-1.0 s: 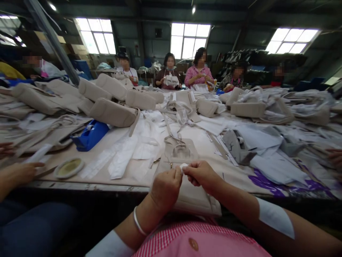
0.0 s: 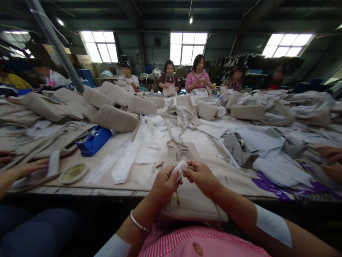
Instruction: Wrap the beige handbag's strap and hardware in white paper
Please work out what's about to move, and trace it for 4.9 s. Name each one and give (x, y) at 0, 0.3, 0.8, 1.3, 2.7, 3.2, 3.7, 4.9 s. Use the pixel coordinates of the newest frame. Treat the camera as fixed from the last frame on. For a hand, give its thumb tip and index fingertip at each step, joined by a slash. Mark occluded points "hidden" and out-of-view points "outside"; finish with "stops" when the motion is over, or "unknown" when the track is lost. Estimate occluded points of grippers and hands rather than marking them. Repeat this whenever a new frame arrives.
beige handbag: (191, 196) (190, 198) (192, 197) (190, 194) (194, 193) (193, 181) (193, 180) (185, 196)
left hand: (180, 170)/(183, 173) (175, 166)/(179, 159) (175, 165)/(181, 159) (178, 168)/(181, 159) (176, 182)/(175, 195) (174, 174)/(171, 184) (173, 173)/(171, 182) (171, 175)/(171, 180)

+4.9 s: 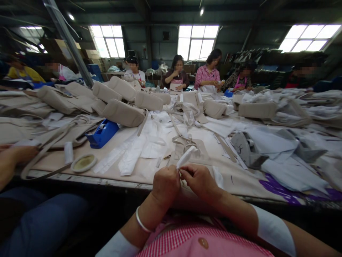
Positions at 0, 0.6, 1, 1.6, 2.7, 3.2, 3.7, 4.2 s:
beige handbag: (190, 191) (191, 190) (194, 188) (198, 181) (197, 179) (200, 181) (199, 178) (204, 176)
left hand: (176, 171)/(176, 175) (179, 171)/(182, 173) (178, 168)/(179, 177) (178, 168)/(180, 182) (197, 124)/(192, 127) (196, 123)/(194, 122) (207, 138)/(205, 139) (207, 151)/(205, 154)
right hand: (181, 172)/(178, 176) (179, 169)/(182, 171) (177, 173)/(180, 178) (182, 159)/(181, 162) (195, 131)/(194, 131) (195, 134)/(194, 133) (197, 133)/(194, 128) (212, 117)/(208, 114)

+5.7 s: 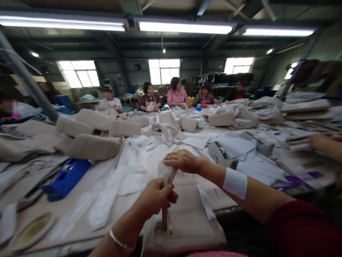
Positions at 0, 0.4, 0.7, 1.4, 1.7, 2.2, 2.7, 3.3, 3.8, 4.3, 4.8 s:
beige handbag: (187, 216) (181, 217) (180, 220) (178, 235) (177, 232) (174, 221) (174, 221) (173, 235) (175, 221) (177, 217) (174, 210)
white paper strip: hidden hidden hidden (124, 197) (124, 197) (132, 185) (125, 188) (142, 197) (125, 232) outside hidden
left hand: (177, 185)/(172, 191) (158, 182)/(161, 184) (165, 183)/(171, 187) (164, 196)/(171, 205) (162, 198)/(163, 212) (134, 195)/(135, 196) (135, 200)/(136, 201) (141, 193)/(142, 185) (130, 242)/outside (114, 254)/outside (131, 165)/(133, 165)
right hand: (170, 165)/(163, 165) (168, 167)/(169, 172) (161, 174)/(165, 187) (160, 175)/(157, 181) (160, 182)/(155, 188) (166, 179)/(162, 185) (165, 182)/(161, 187) (157, 197)/(156, 201) (166, 187)/(164, 193) (167, 180)/(167, 188) (176, 176)/(175, 183)

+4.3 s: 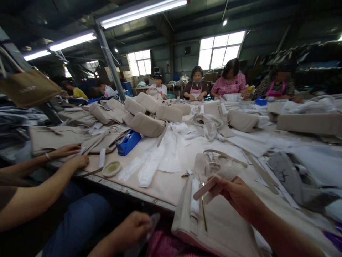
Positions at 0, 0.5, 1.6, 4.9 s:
beige handbag: (220, 218) (215, 208) (219, 213) (260, 223)
white paper strip: (170, 151) (170, 151) (173, 147) (209, 193)
left hand: (155, 209)/(150, 221) (172, 147)/(173, 147) (175, 141)/(172, 144) (217, 186)/(211, 189)
right hand: (215, 176)/(210, 183) (223, 174)/(219, 182) (220, 178)/(217, 188) (260, 182)/(248, 180)

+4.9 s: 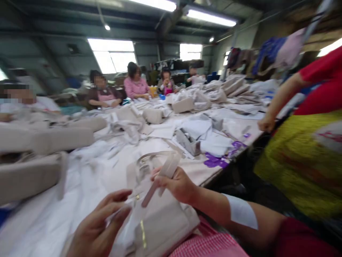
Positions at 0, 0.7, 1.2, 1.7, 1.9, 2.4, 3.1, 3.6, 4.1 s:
beige handbag: (163, 218) (149, 242) (146, 244) (148, 243) (147, 244) (148, 242) (148, 243) (149, 246) (145, 252)
white paper strip: (127, 225) outside outside outside outside outside outside (116, 252) (117, 248)
left hand: (125, 216)/(127, 220) (130, 215)/(137, 212) (124, 216)/(128, 231) (129, 222)/(132, 228) (124, 219)/(129, 232) (129, 222)/(132, 223) (124, 220)/(132, 223) (113, 211)/(119, 215) (118, 214)/(125, 212)
right hand: (153, 180)/(152, 181) (138, 195)/(136, 191) (148, 177)/(145, 178) (146, 180)/(145, 181) (146, 181)/(145, 182) (148, 179)/(145, 182) (146, 182)/(144, 184) (133, 212)/(133, 210) (114, 248)/(126, 248)

